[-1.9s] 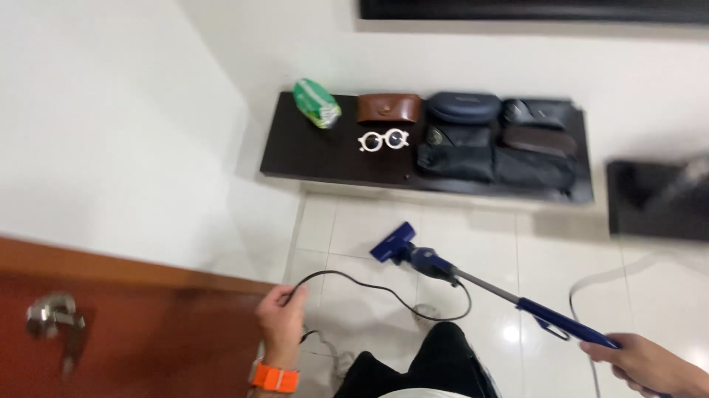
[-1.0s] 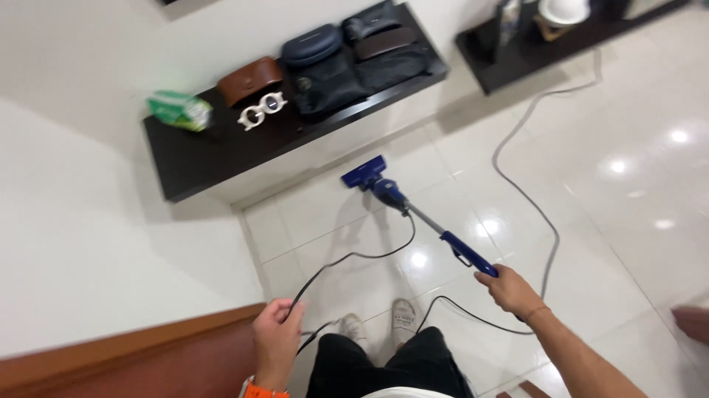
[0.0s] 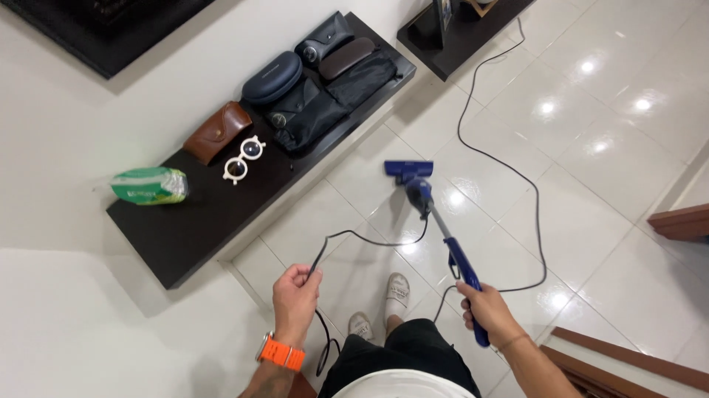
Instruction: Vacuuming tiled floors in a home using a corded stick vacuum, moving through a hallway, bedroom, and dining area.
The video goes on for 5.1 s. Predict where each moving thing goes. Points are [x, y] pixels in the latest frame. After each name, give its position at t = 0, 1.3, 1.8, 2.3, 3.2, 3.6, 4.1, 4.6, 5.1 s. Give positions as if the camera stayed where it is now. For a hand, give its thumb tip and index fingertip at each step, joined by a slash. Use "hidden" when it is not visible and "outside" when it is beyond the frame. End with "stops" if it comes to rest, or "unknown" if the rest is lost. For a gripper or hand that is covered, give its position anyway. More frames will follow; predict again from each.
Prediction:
blue stick vacuum cleaner: [438, 219] [432, 192] [449, 103] [487, 72] [515, 159] [482, 200] [500, 209] [502, 235] [543, 203]
black power cord: [327, 239] [340, 178] [376, 140] [405, 132] [425, 159] [397, 178] [405, 179] [438, 184] [446, 172]
left hand: [319, 270]/[319, 280] [336, 198]/[330, 204] [372, 172]/[368, 175] [386, 165]/[380, 167] [416, 175]/[408, 177] [396, 194]/[390, 198] [398, 195]/[391, 199] [429, 202]/[420, 204] [429, 197]/[426, 200]
right hand: [458, 282]/[460, 291] [443, 249]/[443, 256] [422, 149]/[420, 157] [455, 111]/[451, 119] [519, 217]/[520, 227] [481, 252]/[479, 260] [511, 281]/[512, 291] [484, 298]/[480, 306] [524, 259]/[520, 268]

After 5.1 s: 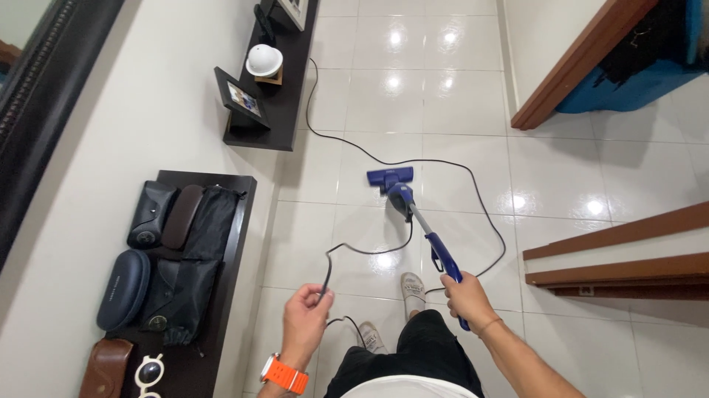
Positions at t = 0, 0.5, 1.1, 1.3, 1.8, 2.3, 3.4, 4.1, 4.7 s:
blue stick vacuum cleaner: [420, 220] [426, 243] [473, 217] [471, 206] [462, 206] [434, 201] [413, 180] [418, 186] [423, 196]
black power cord: [329, 260] [405, 297] [479, 255] [482, 263] [668, 193] [431, 288] [315, 222] [397, 226] [352, 227]
left hand: [332, 292]/[331, 296] [425, 303]/[436, 326] [492, 251]/[501, 249] [477, 256]/[478, 253] [451, 213]/[449, 232] [449, 246]/[446, 238] [416, 239]/[419, 236] [446, 234]/[451, 234] [358, 171]/[370, 178]
right hand: [442, 276]/[445, 285] [437, 295]/[439, 304] [442, 314]/[434, 305] [507, 291]/[504, 293] [624, 165]/[624, 165] [444, 274]/[423, 277] [358, 223]/[340, 234] [447, 203]/[432, 223] [424, 244]/[425, 252]

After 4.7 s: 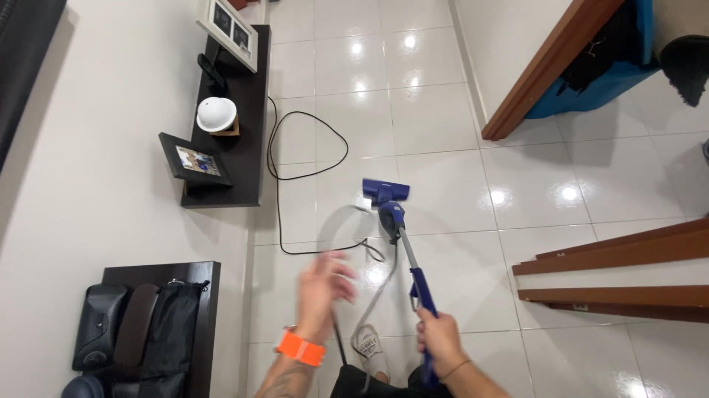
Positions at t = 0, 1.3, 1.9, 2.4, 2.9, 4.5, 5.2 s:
blue stick vacuum cleaner: [409, 252] [477, 158] [451, 133] [484, 54] outside outside outside
black power cord: [336, 326] [360, 114] [349, 78] [380, 51] [395, 9] hidden hidden
left hand: [335, 257]/[349, 261] [363, 130]/[373, 143] [353, 93]/[361, 109] [387, 65]/[395, 78] [405, 18]/[413, 29] unknown
right hand: [417, 308]/[419, 317] [514, 212]/[521, 225] [451, 173]/[449, 182] [487, 90]/[488, 98] [516, 28]/[521, 34] outside outside

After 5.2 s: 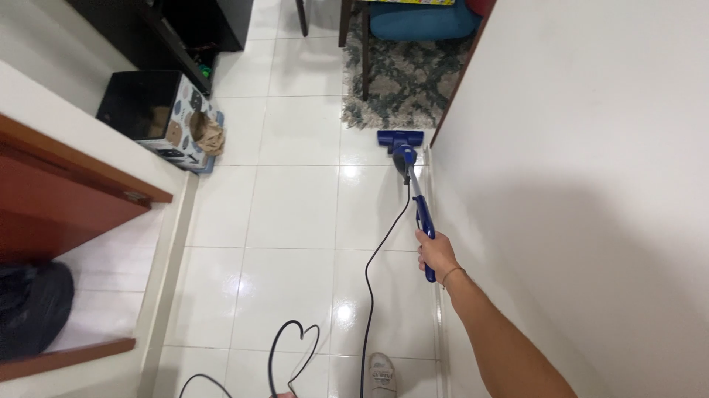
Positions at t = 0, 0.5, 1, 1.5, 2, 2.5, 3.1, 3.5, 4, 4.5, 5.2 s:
blue stick vacuum cleaner: [414, 188] [376, 314] outside outside outside outside outside outside outside [239, 368] [191, 378]
right hand: [417, 233]/[417, 242] [371, 367]/[376, 378] outside outside outside outside outside outside outside [315, 371]/[333, 367] [250, 381]/[268, 378]

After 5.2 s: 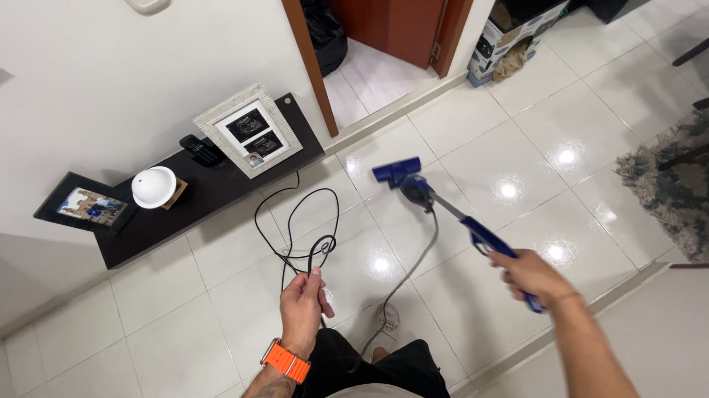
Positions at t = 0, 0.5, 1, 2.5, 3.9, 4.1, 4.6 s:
blue stick vacuum cleaner: [450, 209] [416, 247] [453, 302] [367, 212] [304, 317] [285, 296] [344, 219]
black power cord: [311, 252] [282, 254] [156, 288] [230, 264] [156, 318] [154, 312] [170, 265]
left hand: [315, 270]/[322, 292] [284, 272]/[290, 295] [159, 308]/[174, 325] [238, 280]/[248, 296] [155, 334]/[159, 353] [152, 330]/[157, 348] [161, 289]/[168, 304]
right hand: [489, 255]/[492, 266] [433, 308]/[434, 322] [539, 370]/[550, 383] [424, 252]/[437, 255] [305, 372]/[315, 388] [273, 341]/[273, 359] [344, 278]/[351, 282]

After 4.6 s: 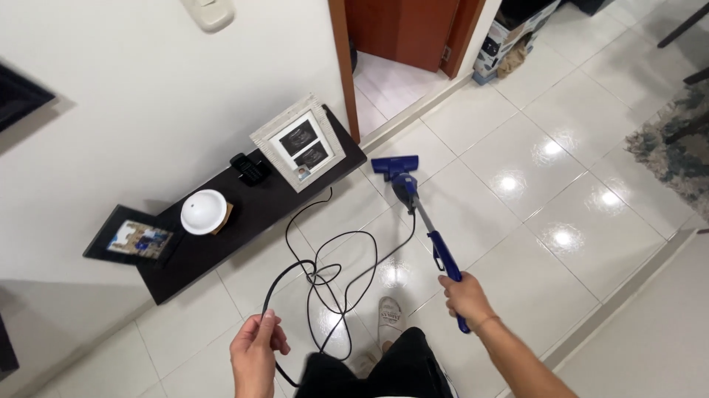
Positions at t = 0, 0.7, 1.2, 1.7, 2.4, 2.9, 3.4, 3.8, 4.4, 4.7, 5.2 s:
blue stick vacuum cleaner: [424, 219] [373, 218] [386, 224] [374, 241] [489, 136] [525, 91] [544, 56] [560, 17] outside [645, 6] outside
black power cord: [273, 286] [276, 210] [272, 207] [298, 205] [367, 152] [429, 99] [457, 42] outside outside outside outside
left hand: [269, 313]/[279, 327] [267, 229]/[268, 246] [261, 226]/[260, 243] [288, 220]/[286, 236] [360, 171]/[360, 187] [429, 112]/[428, 127] [457, 52]/[454, 64] outside outside outside outside
right hand: [438, 278]/[442, 281] [348, 252]/[348, 260] [371, 272]/[369, 276] [354, 288]/[354, 300] [466, 181]/[466, 187] [509, 129]/[513, 131] [539, 98]/[538, 104] [536, 42]/[538, 48] [606, 12]/[595, 27] [626, 44]/[623, 51] outside/[636, 0]

